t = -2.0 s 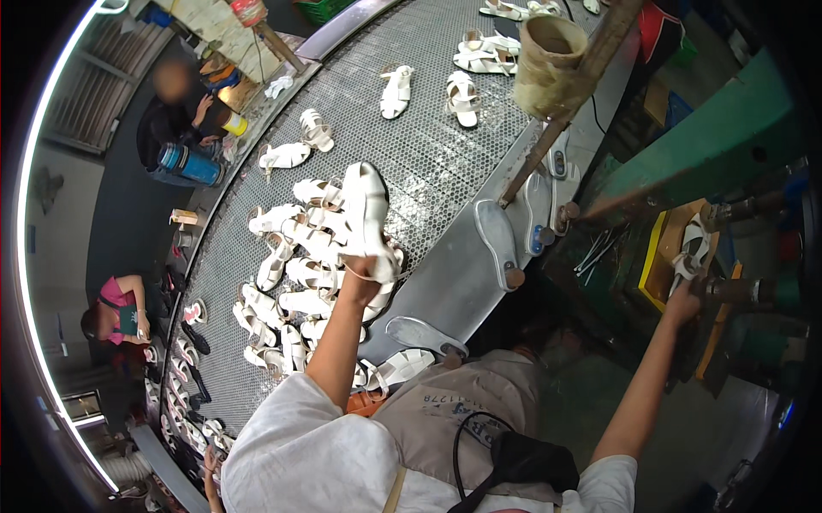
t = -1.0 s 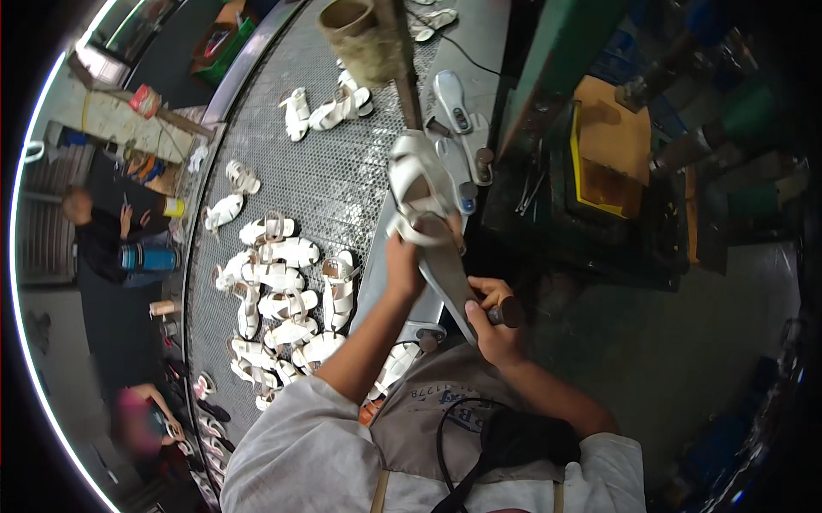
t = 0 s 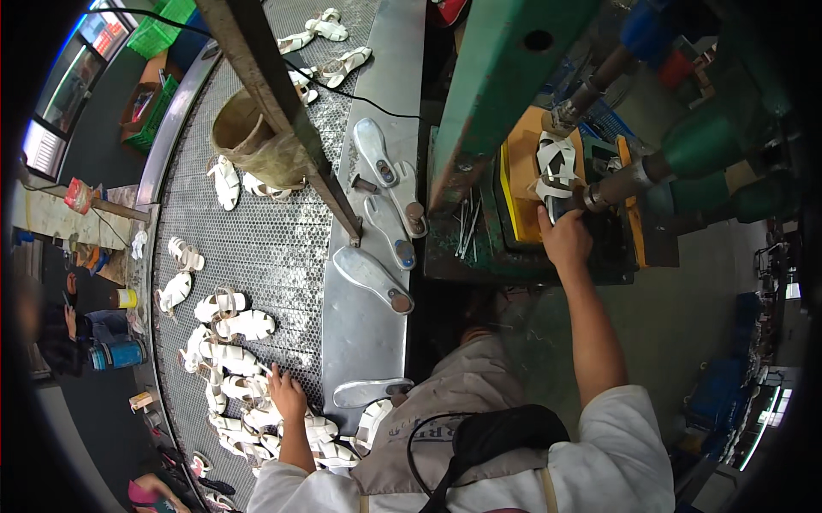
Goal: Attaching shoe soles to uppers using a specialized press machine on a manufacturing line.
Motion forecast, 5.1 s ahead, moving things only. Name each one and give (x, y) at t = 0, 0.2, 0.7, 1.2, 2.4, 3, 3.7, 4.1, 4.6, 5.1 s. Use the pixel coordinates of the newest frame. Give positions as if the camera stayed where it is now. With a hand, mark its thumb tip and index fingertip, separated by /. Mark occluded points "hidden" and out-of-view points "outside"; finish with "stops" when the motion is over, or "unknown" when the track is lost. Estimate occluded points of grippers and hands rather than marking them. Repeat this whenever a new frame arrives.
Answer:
white strappy sandal: (556, 167) (558, 171) (591, 191) (604, 190) (586, 187) (326, 311) (283, 135) stops
white sandal with pink insole: (185, 254) (185, 254) (184, 260) (169, 438) (234, 484) (234, 484) (234, 484) (234, 484) (234, 484) hidden
white closed-toe sandal: hidden hidden hidden hidden (335, 452) (343, 330) (328, 413) (310, 371) (350, 405) (389, 401)
metal shoe last with peg: (559, 195) (575, 196) (606, 208) (619, 208) (603, 198) (403, 332) (372, 299) stops
metal shoe last with peg: (371, 391) (371, 391) (371, 391) (371, 391) (371, 391) (371, 391) (388, 418) (376, 443) (375, 460) (414, 414)
left hand: (292, 381)/(288, 373) (281, 385)/(277, 376) (208, 254)/(195, 256) (172, 430)/(172, 420) (297, 456)/(296, 412) (342, 348)/(354, 341) (309, 423)/(318, 412) (307, 412)/(322, 403) (358, 451)/(365, 438) (410, 424)/(428, 412)
right hand: (541, 210)/(572, 215) (545, 211)/(576, 212) (593, 225)/(609, 220) (600, 225)/(611, 222) (592, 211)/(605, 215) (407, 394)/(413, 392) (416, 434)/(412, 422) (405, 458)/(406, 459) (381, 486)/(385, 478) (422, 452)/(436, 415)

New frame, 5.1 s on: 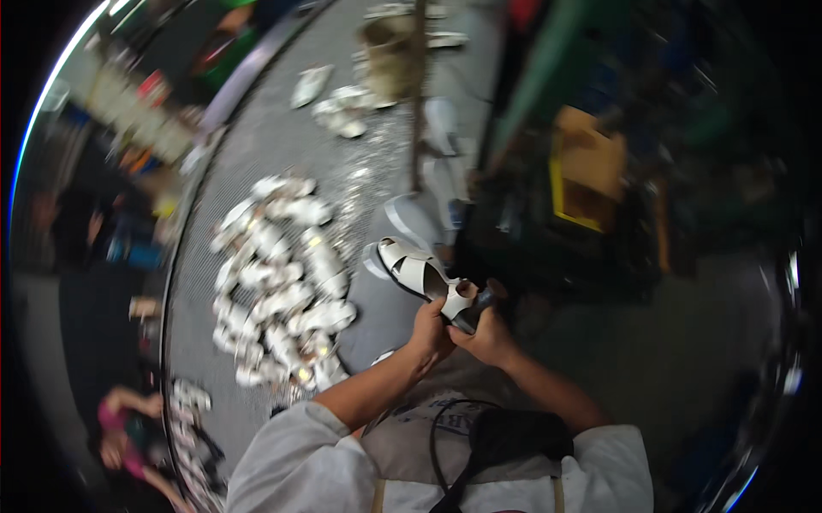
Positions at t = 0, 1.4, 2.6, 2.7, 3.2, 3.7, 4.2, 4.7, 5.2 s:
white closed-toe sandal: (426, 278) (600, 117) (613, 131) (605, 141) (375, 62) stops
white strappy sandal: (284, 187) (311, 121) (386, 293) (375, 263) (361, 174) (495, 171) (612, 115) (592, 88) (588, 96)
white closed-toe sandal: (301, 210) (301, 210) (301, 210) (301, 210) (301, 210) (301, 210) (331, 201) (321, 250) (321, 250)
white strappy sandal: (258, 158) (258, 158) (258, 158) (258, 158) (258, 158) (258, 158) (258, 158) (258, 158) (307, 137)
metal shoe last with peg: (450, 295) (589, 115) (612, 138) (603, 147) (432, 217) (504, 203) (613, 152) (611, 120) (611, 124)
left hand: (449, 292)/(468, 285) (325, 121)/(316, 117) (342, 311)/(396, 296) (361, 264)/(404, 272) (371, 167)/(385, 165) (506, 177)/(518, 185) (353, 216)/(350, 197) (323, 160)/(319, 164) (294, 132)/(294, 126)
right hand: (453, 326)/(476, 288) (580, 124)/(596, 127) (608, 135)/(615, 143) (604, 147)/(611, 152) (459, 226)/(464, 222) (507, 203)/(532, 180) (596, 149)/(618, 161) (599, 123)/(619, 130) (603, 128)/(613, 132)

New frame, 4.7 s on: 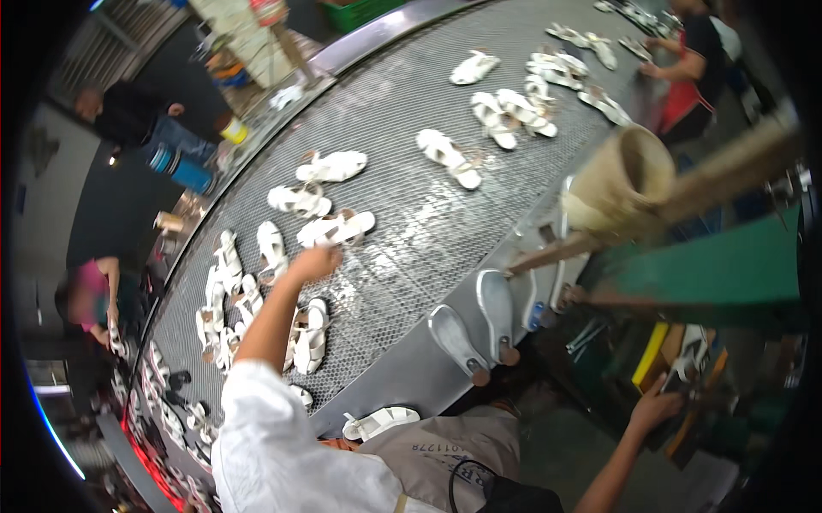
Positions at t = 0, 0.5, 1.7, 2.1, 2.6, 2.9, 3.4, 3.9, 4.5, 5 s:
white strappy sandal: (690, 355) (679, 356) (418, 266) stops
white strappy sandal: (331, 165) (336, 188) (365, 311) (426, 318) (517, 371) (597, 388) (678, 337) (696, 367) (687, 338) (488, 326)
white strappy sandal: (299, 200) (299, 200) (299, 200) (299, 200) (299, 200) (299, 200) (299, 200) (329, 264) (299, 258) (448, 351)
metal shoe last with peg: (681, 377) (679, 380) (460, 391) (454, 414) (518, 405) (586, 414) (665, 363) (687, 395) (682, 362) (489, 410)
left hand: (335, 265)/(331, 262) (319, 188)/(322, 176) (391, 341)/(402, 326) (397, 358)/(417, 326) (506, 372)/(527, 379) (570, 429)/(580, 407) (285, 287)/(289, 281) (305, 271)/(303, 274) (300, 273)/(310, 265) (450, 370)/(464, 360)
right hand: (668, 374)/(679, 388) (668, 373)/(675, 376) (476, 419)/(481, 416) (473, 444)/(476, 440) (513, 413)/(524, 414) (566, 429)/(592, 419) (651, 359)/(661, 382) (670, 393)/(682, 399) (686, 361)/(692, 365) (502, 436)/(506, 428)

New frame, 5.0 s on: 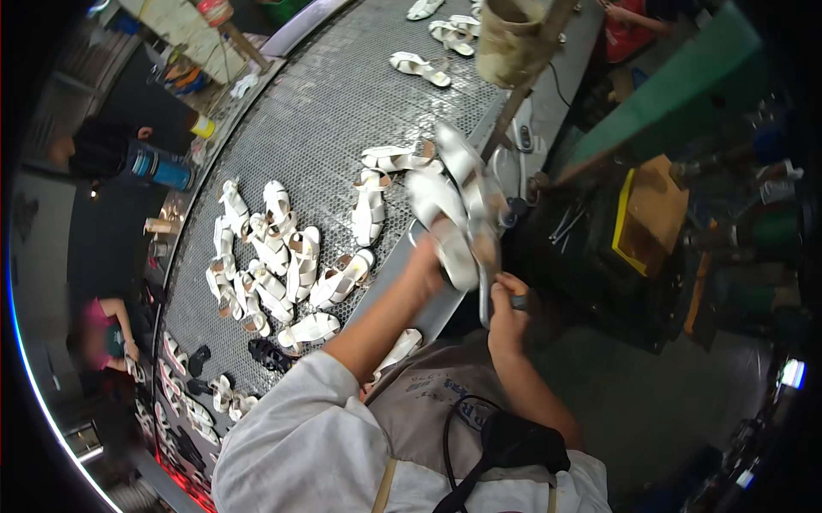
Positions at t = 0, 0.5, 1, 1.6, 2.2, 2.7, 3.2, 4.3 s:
white strappy sandal: (467, 177) (368, 66) stops
white strappy sandal: (442, 224) (540, 239) (671, 216) (659, 211) (652, 214) (612, 271) (280, 220) (280, 220)
white strappy sandal: (369, 208) (369, 208) (369, 208) (364, 196) (327, 168) (381, 347) (322, 224) (546, 310)
metal shoe last with peg: (441, 237) (441, 237) (441, 237) (441, 237) (441, 237) (441, 237) (441, 237) (540, 339)
metal shoe last with peg: (488, 263) (526, 264) (651, 247) (658, 244) (653, 242) (620, 284) (392, 322) (386, 347)
left hand: (444, 227)/(456, 223) (518, 247)/(530, 257) (503, 274)/(511, 248) (372, 231)/(349, 229) (316, 176)/(311, 180) (366, 354)/(421, 343) (330, 220)/(342, 218) (534, 325)/(547, 317)
right hand: (506, 289)/(508, 281) (515, 276)/(530, 273) (627, 247)/(647, 267) (645, 250)/(664, 264) (645, 252)/(662, 263) (625, 277)/(631, 273) (415, 344)/(416, 333) (520, 352)/(542, 337)

